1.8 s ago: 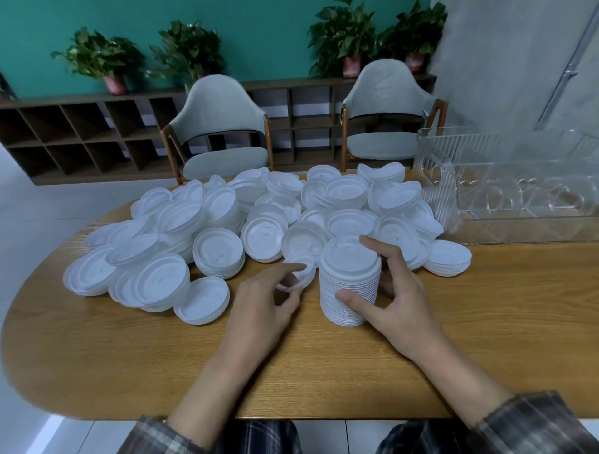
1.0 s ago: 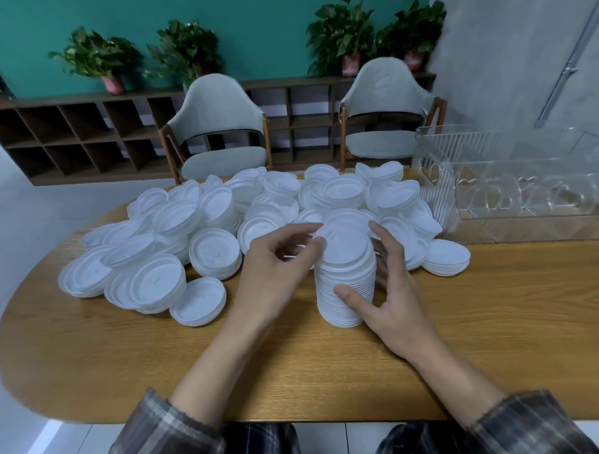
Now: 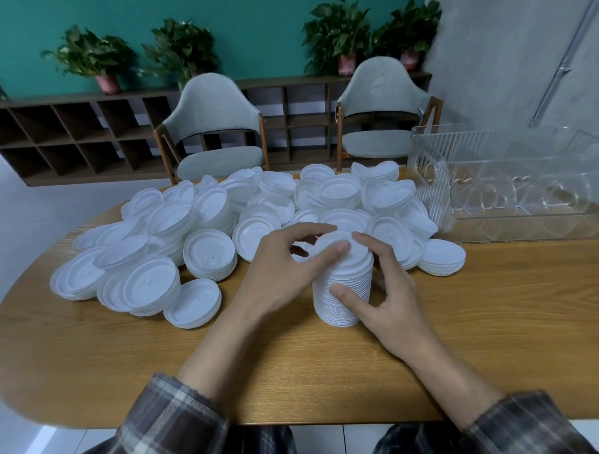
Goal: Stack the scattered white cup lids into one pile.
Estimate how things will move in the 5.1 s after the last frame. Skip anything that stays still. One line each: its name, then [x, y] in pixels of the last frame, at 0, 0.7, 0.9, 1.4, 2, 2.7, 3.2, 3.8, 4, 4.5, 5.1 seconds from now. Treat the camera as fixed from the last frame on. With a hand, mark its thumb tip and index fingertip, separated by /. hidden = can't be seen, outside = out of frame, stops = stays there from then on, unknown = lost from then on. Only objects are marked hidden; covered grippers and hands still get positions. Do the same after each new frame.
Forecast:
tall stack of white cup lids: [342, 286] [350, 279] [349, 279] [349, 279] [346, 279] [346, 276] [347, 276] [353, 272] [354, 272] [353, 271] [347, 273]
white cup lid: [293, 249] [293, 249] [288, 244] [282, 241] [317, 224] [324, 224] [315, 230] [322, 227] [322, 227] [322, 223] hidden
white cup lid: hidden hidden hidden hidden hidden hidden [288, 231] [295, 235] [299, 233] [300, 210] [341, 235]
left hand: [340, 242]/[338, 231] [313, 275]/[308, 254] [320, 269]/[312, 252] [287, 247]/[295, 241] [308, 226]/[323, 218] [346, 251]/[344, 223] [324, 234]/[335, 220] [307, 256]/[307, 242] [311, 252]/[310, 236] [284, 212]/[284, 204] [322, 226]/[337, 220]
right hand: [334, 288]/[353, 234] [337, 289]/[361, 237] [336, 288]/[361, 236] [335, 287]/[362, 236] [338, 279]/[367, 222] [338, 279]/[362, 228] [334, 289]/[360, 232] [338, 287]/[368, 229] [339, 287]/[367, 228] [341, 279]/[368, 228] [340, 276]/[366, 221]

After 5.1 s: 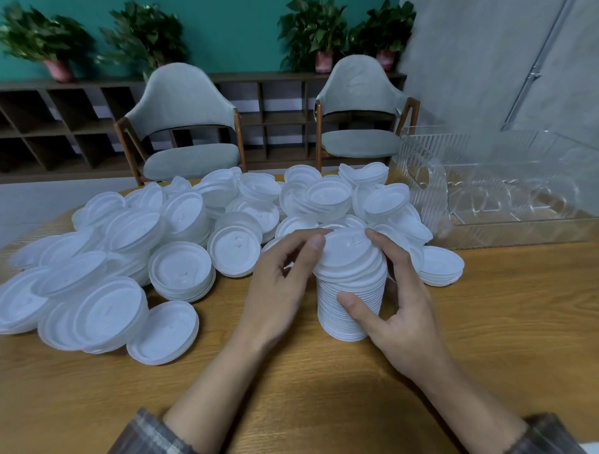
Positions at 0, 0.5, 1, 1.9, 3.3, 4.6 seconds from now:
tall stack of white cup lids: [349, 294] [351, 292] [351, 293] [369, 289] [356, 297] [354, 295]
white cup lid: [343, 252] [353, 254] [353, 257] [374, 256] hidden hidden
white cup lid: [274, 251] [274, 251] [274, 251] [286, 258] [354, 253] [354, 257]
left hand: [320, 240]/[333, 232] [357, 278]/[342, 231] [353, 274]/[339, 235] [299, 276]/[301, 265] [332, 270]/[336, 225] [354, 266]/[339, 232]
right hand: [341, 297]/[369, 234] [344, 294]/[374, 231] [343, 293]/[367, 235] [357, 297]/[386, 238] [351, 295]/[377, 233] [347, 295]/[368, 234]

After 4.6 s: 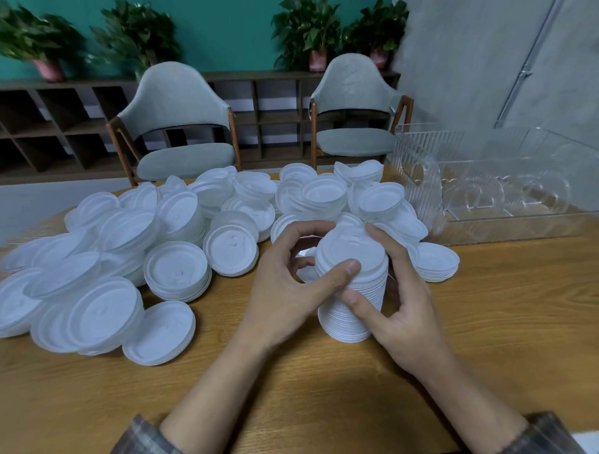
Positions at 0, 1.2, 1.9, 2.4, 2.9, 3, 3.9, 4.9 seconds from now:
tall stack of white cup lids: [351, 291] [380, 287] [381, 285] [374, 288] [373, 286] [373, 285] [391, 284] [382, 286]
white cup lid: [351, 251] [387, 249] [387, 248] [387, 253] hidden hidden hidden hidden
white cup lid: hidden [320, 259] [318, 246] [347, 230] [370, 243] [373, 245] [396, 247] [389, 250]
white cup lid: hidden hidden [320, 264] [320, 264] [320, 264] [320, 264] [313, 258] [344, 223]
left hand: [351, 262]/[335, 229] [326, 284]/[326, 274] [320, 262]/[323, 237] [320, 234]/[319, 205] [357, 256]/[351, 222] [359, 262]/[354, 225] [334, 287]/[325, 262] [324, 233]/[312, 197]
right hand: [344, 291]/[364, 231] [377, 298]/[393, 242] [372, 290]/[395, 238] [369, 283]/[397, 226] [368, 282]/[391, 226] [367, 282]/[396, 222] [378, 293]/[413, 234] [376, 278]/[401, 232]

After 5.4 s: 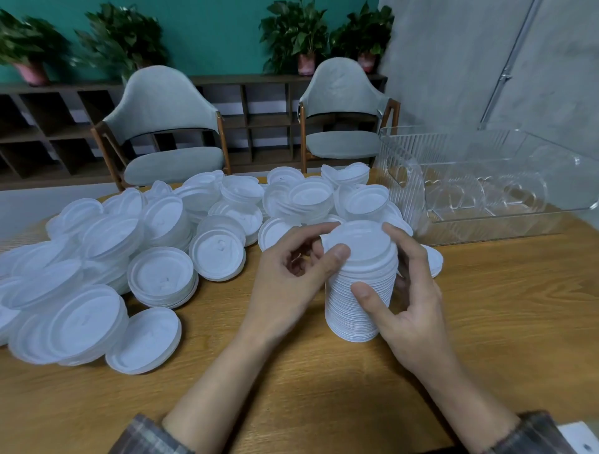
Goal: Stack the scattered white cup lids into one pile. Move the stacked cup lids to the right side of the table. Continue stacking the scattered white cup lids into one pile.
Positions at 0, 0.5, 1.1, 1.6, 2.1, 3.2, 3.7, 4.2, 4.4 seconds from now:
tall stack of white cup lids: [359, 289] [358, 288] [363, 290] [455, 296] [559, 272] [588, 228] stops
white cup lid: [358, 244] [360, 249] [364, 252] [473, 261] [587, 237] outside stops
left hand: [346, 249]/[341, 229] [359, 272]/[348, 232] [349, 270]/[340, 227] [365, 305]/[372, 295] [448, 309]/[444, 311] [438, 316]/[447, 314] [414, 309]/[421, 304] [391, 301]/[398, 280] [394, 300]/[401, 284]
right hand: [356, 284]/[383, 227] [357, 291]/[388, 233] [337, 333]/[390, 236] [429, 348]/[513, 249] [525, 311]/outside [552, 261]/outside [516, 298]/[566, 250] [418, 283]/[420, 262] [411, 279]/[409, 273]

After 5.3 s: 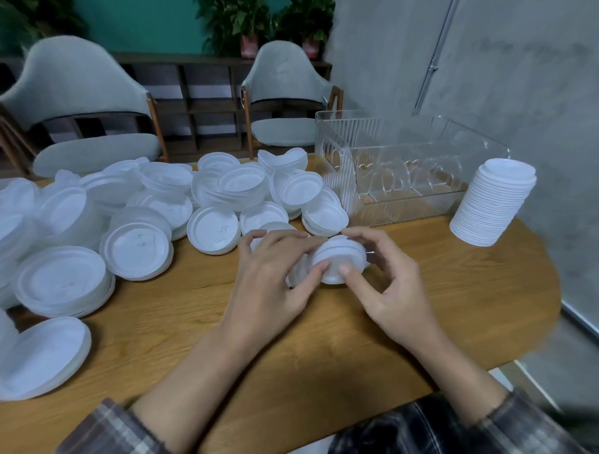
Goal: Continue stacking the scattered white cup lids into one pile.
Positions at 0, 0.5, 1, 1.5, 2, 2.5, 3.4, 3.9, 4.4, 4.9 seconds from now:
white cup lid: [338, 258] [338, 273] [341, 309] [349, 312] hidden hidden hidden hidden hidden hidden
white cup lid: [278, 239] [291, 254] [293, 255] [326, 280] [340, 305] [342, 310] [340, 304] [340, 301] [338, 300] [346, 309]
white cup lid: hidden hidden hidden hidden [291, 259] [291, 259] [329, 261] [318, 260] [309, 255] [334, 277]
left hand: [324, 261]/[320, 243] [317, 257]/[311, 252] [308, 276]/[300, 242] [350, 299]/[333, 254] [354, 322]/[338, 292] [363, 312]/[340, 297] [324, 259]/[329, 254] [328, 289]/[312, 280] [315, 275]/[305, 271] [330, 278]/[331, 247]
right hand: [342, 266]/[344, 240] [323, 300]/[338, 244] [349, 334]/[327, 285] [337, 334]/[343, 274] [342, 336]/[351, 265] [336, 338]/[342, 279] [336, 327]/[343, 279] [334, 329]/[347, 263] [332, 328]/[347, 261] [334, 324]/[358, 252]

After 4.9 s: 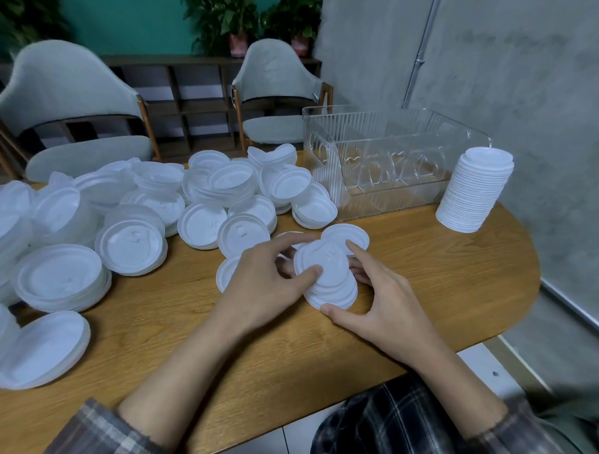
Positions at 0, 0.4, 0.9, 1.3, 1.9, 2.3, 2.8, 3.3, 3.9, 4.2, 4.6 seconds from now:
white cup lid: [321, 264] [330, 273] [331, 281] [331, 282] [332, 282] [333, 284] hidden hidden hidden hidden hidden
white cup lid: [290, 242] [290, 242] [290, 242] [290, 242] [306, 237] [314, 246] [329, 278] [328, 279] [326, 283] [322, 284] [296, 275]
left hand: [318, 266]/[318, 236] [333, 282]/[321, 246] [330, 283]/[326, 253] [295, 267]/[309, 248] [300, 248]/[304, 224] [298, 258]/[301, 219] [344, 293]/[314, 265] [343, 294]/[322, 254] [343, 300]/[320, 255] [339, 295]/[319, 254] [258, 292]/[251, 268]
right hand: [323, 309]/[345, 240] [322, 307]/[337, 249] [320, 310]/[337, 261] [321, 309]/[336, 259] [324, 309]/[336, 259] [323, 308]/[343, 242] [325, 307]/[336, 256] [320, 313]/[341, 248] [321, 313]/[337, 254] [318, 313]/[329, 258] [295, 304]/[305, 249]

